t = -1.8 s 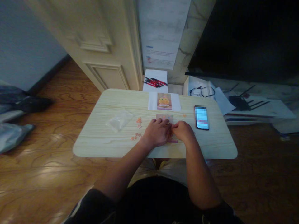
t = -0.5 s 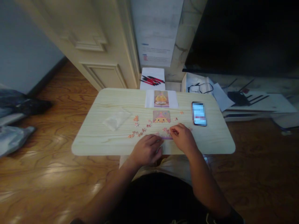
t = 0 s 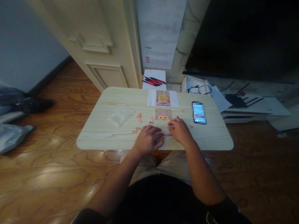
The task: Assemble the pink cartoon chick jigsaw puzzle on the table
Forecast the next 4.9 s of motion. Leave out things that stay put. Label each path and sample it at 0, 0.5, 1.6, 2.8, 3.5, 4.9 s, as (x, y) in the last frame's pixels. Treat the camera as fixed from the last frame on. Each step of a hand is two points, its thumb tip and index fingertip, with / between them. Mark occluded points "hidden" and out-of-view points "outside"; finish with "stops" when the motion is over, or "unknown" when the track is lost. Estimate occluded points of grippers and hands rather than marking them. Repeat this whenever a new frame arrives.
small pink puzzle piece: (169, 126) (164, 129) (163, 130) hidden hidden hidden
small pink puzzle piece: hidden hidden hidden hidden (141, 129) (166, 127)
left hand: (162, 139)/(164, 137) (162, 142)/(165, 135) (162, 141)/(165, 136) (163, 139)/(164, 129) (134, 136)/(136, 129) (161, 143)/(163, 135)
right hand: (170, 127)/(169, 126) (166, 129)/(164, 130) (165, 129)/(164, 131) (166, 126)/(162, 124) (145, 129)/(143, 129) (169, 126)/(166, 127)

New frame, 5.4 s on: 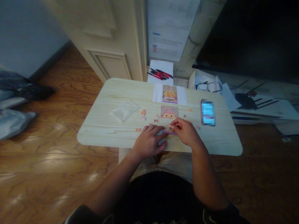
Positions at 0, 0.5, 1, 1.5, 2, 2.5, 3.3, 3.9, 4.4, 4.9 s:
left hand: (165, 143)/(169, 135) (165, 143)/(169, 135) (165, 143)/(168, 135) (164, 143)/(168, 135) (167, 142)/(170, 137) (167, 144)/(173, 134) (171, 143)/(172, 133) (152, 141)/(154, 137) (162, 144)/(165, 141) (167, 139)/(171, 136)
right hand: (172, 127)/(170, 125) (172, 128)/(169, 129) (170, 128)/(168, 129) (175, 126)/(172, 125) (180, 133)/(178, 128) (190, 132)/(189, 129) (199, 132)/(198, 127) (162, 125)/(158, 123) (168, 121)/(162, 117) (182, 130)/(180, 129)

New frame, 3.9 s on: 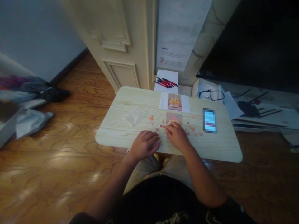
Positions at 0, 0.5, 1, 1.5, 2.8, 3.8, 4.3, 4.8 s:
small pink puzzle piece: hidden hidden hidden hidden hidden hidden (160, 127) (175, 133)
left hand: (158, 144)/(160, 140) (167, 147)/(170, 144) (172, 143)/(175, 140) (170, 144)/(174, 139) (144, 135)/(146, 133) (154, 139)/(157, 135) (155, 139)/(157, 135) (173, 149)/(177, 139)
right hand: (167, 130)/(164, 128) (173, 126)/(167, 123) (185, 135)/(184, 135) (183, 134)/(180, 134) (162, 128)/(160, 127) (166, 126)/(163, 123) (163, 127)/(162, 127) (178, 134)/(174, 134)

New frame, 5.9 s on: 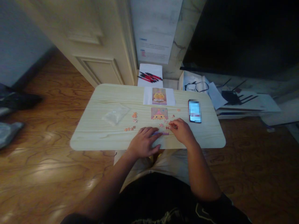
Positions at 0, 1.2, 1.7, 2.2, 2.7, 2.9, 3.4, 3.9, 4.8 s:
left hand: (159, 146)/(163, 134) (172, 136)/(173, 124) (169, 141)/(171, 132) (149, 141)/(149, 131) (133, 142)/(134, 133) (131, 141)/(132, 133) (134, 138)/(134, 130) (143, 137)/(144, 127) (144, 131)/(142, 122)
right hand: (171, 127)/(169, 125) (185, 132)/(184, 125) (187, 128)/(186, 125) (158, 129)/(155, 126) (133, 117)/(137, 115) (135, 116)/(135, 114) (138, 118)/(136, 116) (140, 116)/(140, 116) (138, 116)/(136, 117)

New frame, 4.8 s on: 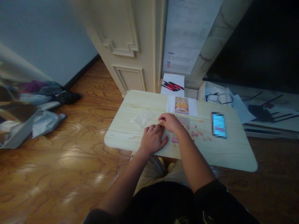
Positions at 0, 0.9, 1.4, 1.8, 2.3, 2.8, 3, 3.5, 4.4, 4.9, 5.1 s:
left hand: (167, 137)/(166, 128) (172, 139)/(171, 131) (179, 142)/(180, 135) (173, 131)/(178, 125) (171, 127)/(176, 124) (175, 127)/(180, 123) stops
right hand: (161, 121)/(159, 122) (187, 133)/(182, 133) (199, 135)/(193, 131) (194, 137)/(189, 131) (187, 137)/(180, 133) (183, 134)/(182, 132) (183, 134)/(182, 133) (182, 133)/(182, 134) (183, 134)/(182, 134) (183, 134)/(182, 135) (182, 132)/(182, 131)

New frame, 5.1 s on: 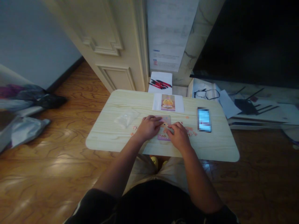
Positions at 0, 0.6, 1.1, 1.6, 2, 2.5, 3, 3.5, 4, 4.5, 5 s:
small pink and orange puzzle piece: hidden hidden hidden hidden (182, 122) (182, 122) (181, 123) (170, 127) (175, 125) stops
left hand: (160, 126)/(164, 123) (159, 127)/(164, 124) (159, 127)/(164, 124) (163, 131)/(165, 125) (164, 132)/(167, 129) (166, 135)/(169, 130) (165, 138)/(168, 131) stops
right hand: (168, 130)/(168, 129) (167, 131)/(167, 129) (168, 127)/(168, 128) (178, 129)/(175, 128) (188, 132)/(185, 130) (191, 132)/(188, 129) (182, 124)/(180, 123) (172, 128)/(169, 129) (176, 126)/(174, 126) (185, 123)/(182, 121) (182, 136)/(180, 134)

